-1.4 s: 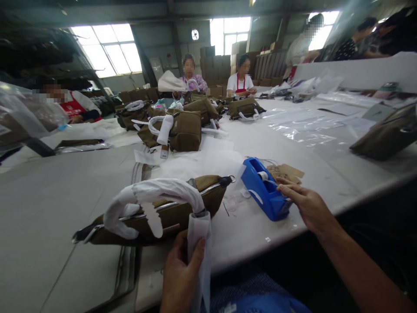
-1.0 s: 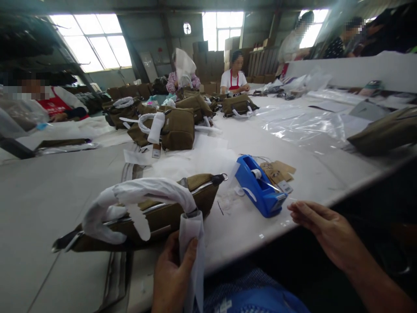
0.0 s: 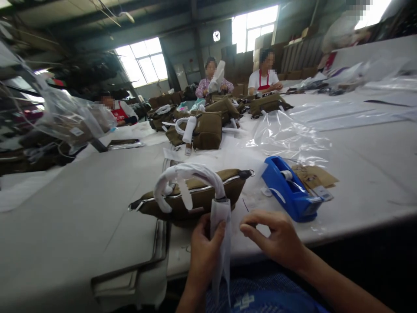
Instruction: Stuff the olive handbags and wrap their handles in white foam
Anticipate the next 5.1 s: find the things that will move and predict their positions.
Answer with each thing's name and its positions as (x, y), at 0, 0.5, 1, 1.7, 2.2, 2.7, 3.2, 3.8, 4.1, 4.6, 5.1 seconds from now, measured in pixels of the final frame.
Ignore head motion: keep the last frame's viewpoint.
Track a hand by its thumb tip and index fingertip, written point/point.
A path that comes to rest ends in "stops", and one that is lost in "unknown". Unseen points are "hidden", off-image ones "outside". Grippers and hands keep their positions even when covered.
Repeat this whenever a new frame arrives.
left hand: (225, 220)/(221, 217) (224, 223)/(223, 218) (227, 224)/(226, 220) (228, 220)/(226, 220) (227, 218)/(223, 218) (225, 255)/(218, 246) (225, 251)/(217, 243) (224, 247)/(215, 241) (224, 247)/(216, 241) (227, 255)/(221, 244) (229, 256)/(222, 246)
right hand: (241, 225)/(242, 230) (222, 208)/(235, 218) (236, 212)/(231, 216) (232, 253)/(228, 243) (227, 258)/(227, 258) (229, 249)/(227, 251) (302, 186)/(299, 189) (320, 211)/(319, 214) (311, 223)/(310, 227) (222, 251)/(225, 261) (223, 249)/(233, 250)

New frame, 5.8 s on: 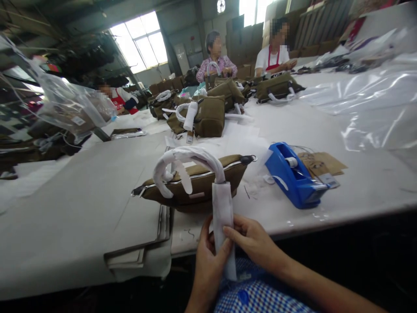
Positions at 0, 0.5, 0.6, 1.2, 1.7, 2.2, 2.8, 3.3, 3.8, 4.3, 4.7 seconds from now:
white foam sleeve: (224, 224) (246, 221) stops
brown paper hang tag: hidden hidden hidden (315, 162) (327, 157) (372, 140) (368, 142) (334, 213) (257, 244) (224, 230) (202, 221)
left hand: (232, 236)/(214, 214) (182, 214)/(176, 207) (192, 212)/(186, 204) (306, 174)/(326, 168) (311, 141)/(315, 136) unknown
right hand: (223, 230)/(216, 225) (286, 201)/(279, 194) (319, 188)/(311, 182) (314, 148)/(316, 147) (324, 140)/(321, 143) (369, 115)/(364, 121) (357, 110)/(354, 114) (317, 188)/(311, 180) (226, 210)/(226, 214) (194, 210)/(197, 217) (194, 201)/(198, 210)

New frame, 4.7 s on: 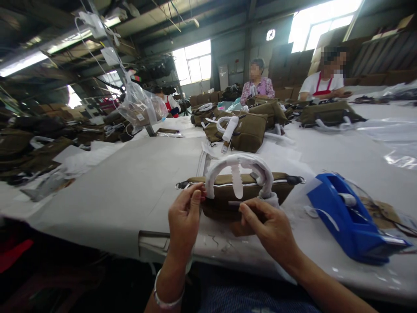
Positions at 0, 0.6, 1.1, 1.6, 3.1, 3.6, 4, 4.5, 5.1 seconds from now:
brown paper hang tag: (242, 228) (231, 221) (223, 217) (224, 221) (236, 211) (233, 214) stops
left hand: (203, 192)/(208, 187) (212, 194)/(226, 193) (195, 199)/(195, 198) (204, 205)/(207, 200) (232, 202)/(235, 199) (229, 202)/(233, 199) (228, 203)/(231, 203) stops
right hand: (240, 206)/(240, 215) (229, 197)/(222, 196) (239, 222)/(234, 213) (227, 212)/(227, 206) (243, 197)/(240, 197) (238, 195)/(237, 196) (235, 198)/(236, 190) (235, 198)/(237, 189) (234, 199)/(234, 194)

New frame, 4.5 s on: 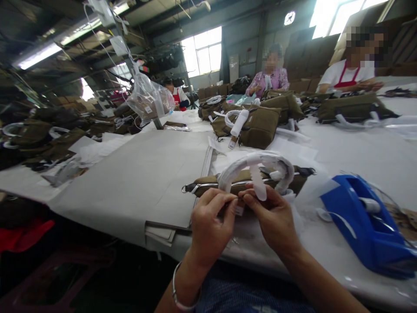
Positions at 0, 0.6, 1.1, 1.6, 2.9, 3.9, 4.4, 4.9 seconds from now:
olive handbag with wrapped handles: (250, 185) (250, 185) (250, 185) (250, 185) (250, 185) (243, 191) (233, 183) (248, 194)
white foam sleeve: (304, 217) (304, 217) (304, 217) (304, 217) (304, 217) (310, 218) (270, 181) hidden
brown paper hang tag: (239, 210) (239, 210) (239, 210) (239, 211) (232, 213) (215, 209) (219, 182) (239, 175)
left hand: (234, 201)/(239, 203) (233, 202)/(237, 203) (232, 202)/(236, 204) (234, 202)/(237, 205) (231, 207)/(237, 207) (214, 171)/(198, 158) (207, 172)/(201, 165) (215, 183)/(212, 177)
right hand: (242, 196)/(245, 187) (241, 198)/(242, 192) (241, 199)/(242, 193) (241, 200)/(242, 194) (242, 204)/(238, 206) (289, 167)/(288, 180) (269, 161)/(268, 171) (248, 154)/(248, 146)

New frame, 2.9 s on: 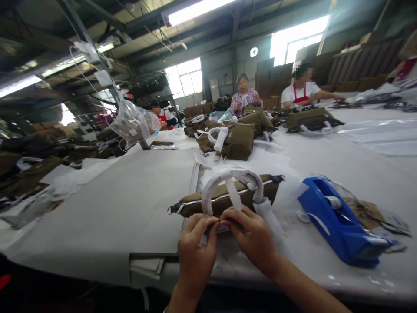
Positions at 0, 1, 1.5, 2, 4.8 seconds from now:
olive handbag with wrapped handles: (227, 198) (228, 205) (220, 197) (237, 208) (332, 145)
white foam sleeve: (270, 224) (280, 224) (251, 193) hidden hidden
brown paper hang tag: (223, 229) (206, 227) (209, 198) (229, 189) (307, 141)
left hand: (215, 223)/(220, 223) (197, 189)/(182, 178) (194, 190)/(188, 183) (203, 199)/(200, 194) unknown
right hand: (224, 218)/(221, 221) (264, 177)/(267, 188) (248, 173)/(249, 182) (229, 169)/(229, 160) unknown

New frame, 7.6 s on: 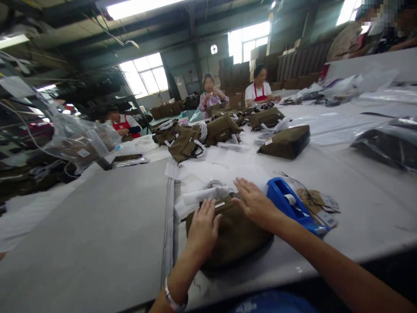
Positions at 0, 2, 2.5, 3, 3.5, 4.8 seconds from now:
olive handbag with wrapped handles: (229, 233) hidden (313, 167) stops
olive handbag with wrapped handles: (186, 144) (186, 144) (186, 144) (184, 145) (160, 119) (231, 225)
left hand: (218, 213)/(216, 198) (221, 183)/(222, 177) (218, 191)/(221, 187) (219, 193)/(223, 188) (223, 193)/(221, 182) (225, 229)/(228, 215)

